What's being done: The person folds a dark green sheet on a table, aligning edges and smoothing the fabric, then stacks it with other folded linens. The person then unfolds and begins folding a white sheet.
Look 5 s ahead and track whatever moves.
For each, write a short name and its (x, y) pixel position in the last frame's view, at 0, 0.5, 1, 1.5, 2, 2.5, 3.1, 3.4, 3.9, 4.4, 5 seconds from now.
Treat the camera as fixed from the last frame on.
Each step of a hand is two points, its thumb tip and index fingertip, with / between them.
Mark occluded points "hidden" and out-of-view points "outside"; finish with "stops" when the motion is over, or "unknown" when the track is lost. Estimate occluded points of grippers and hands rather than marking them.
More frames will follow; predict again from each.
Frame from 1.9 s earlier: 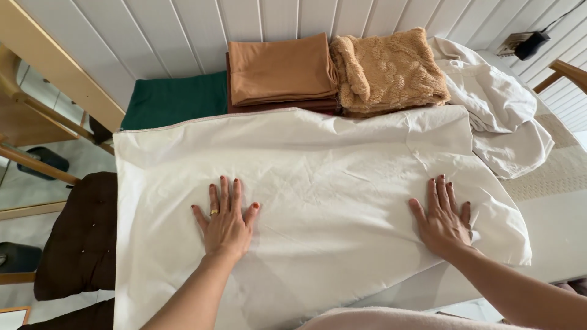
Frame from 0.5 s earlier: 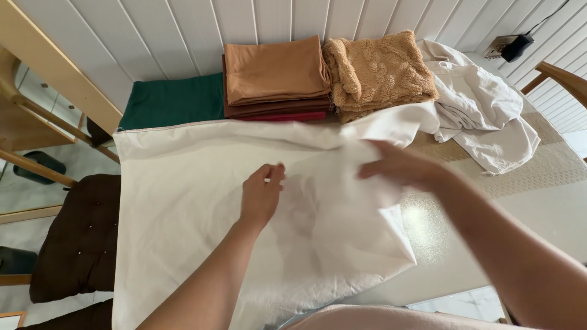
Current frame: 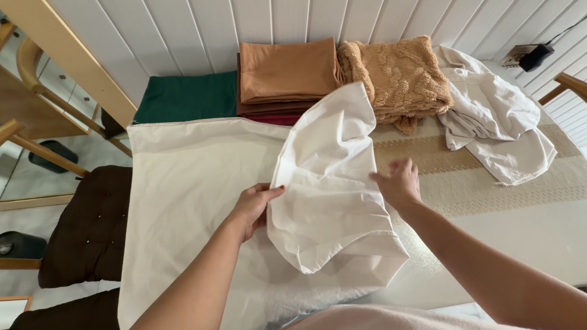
white sheet: (266, 211) (266, 213) (240, 224) (276, 219) (295, 206) (295, 217) (309, 216) (309, 215) (320, 200) (311, 186) (314, 188)
left hand: (284, 188)/(279, 188) (284, 157)/(276, 169) (188, 203)/(168, 198) (237, 195)/(201, 188) (220, 177)/(215, 178) (220, 197)/(203, 190) (262, 185)/(245, 185) (285, 199)/(271, 208) (227, 148)/(226, 149) (241, 238)/(210, 227) (215, 256)/(215, 256)
right hand: (368, 175)/(386, 166) (366, 202)/(377, 204) (335, 146)/(342, 149) (371, 168)/(386, 157) (385, 202)/(389, 203) (345, 158)/(356, 159) (381, 173)/(397, 170) (382, 184)/(396, 175) (438, 128)/(443, 132) (402, 220)/(400, 221) (401, 235)/(398, 231)

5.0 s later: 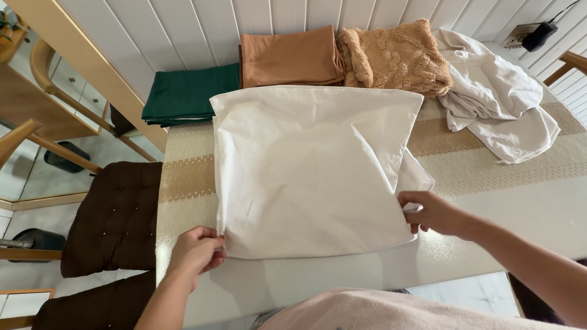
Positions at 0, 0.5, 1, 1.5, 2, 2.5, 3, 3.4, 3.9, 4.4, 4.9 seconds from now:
white sheet: (316, 174) (315, 171) (318, 170) (320, 189) (325, 206) (325, 218) (323, 219) (326, 220) (322, 210) (326, 215) (327, 220)
left hand: (221, 241)/(221, 242) (201, 225)/(202, 231) (187, 214)/(195, 213) (196, 248)/(200, 241) (227, 204)/(209, 198) (217, 191)/(204, 160) (202, 236)/(213, 227) (216, 156)/(202, 163) (216, 165)/(206, 152) (218, 254)/(225, 234) (196, 134)/(210, 152)
right hand: (405, 219)/(401, 216) (435, 213)/(436, 224) (469, 201)/(457, 198) (450, 232)/(448, 233) (423, 194)/(435, 193) (410, 160)/(419, 160) (439, 214)/(421, 204) (380, 138)/(392, 138) (409, 136)/(423, 132) (438, 238)/(419, 224) (427, 138)/(420, 148)

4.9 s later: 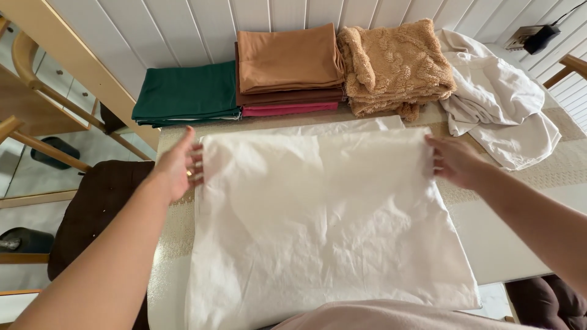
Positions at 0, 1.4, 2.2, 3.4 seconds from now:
white sheet: (326, 220) (313, 198) (317, 190) (323, 197)
left hand: (192, 132)/(206, 150) (206, 140)/(205, 149) (201, 128)/(201, 137) (219, 185)/(202, 172)
right hand: (428, 137)/(421, 147) (416, 113)/(418, 125) (408, 102)/(412, 108) (355, 135)/(363, 122)

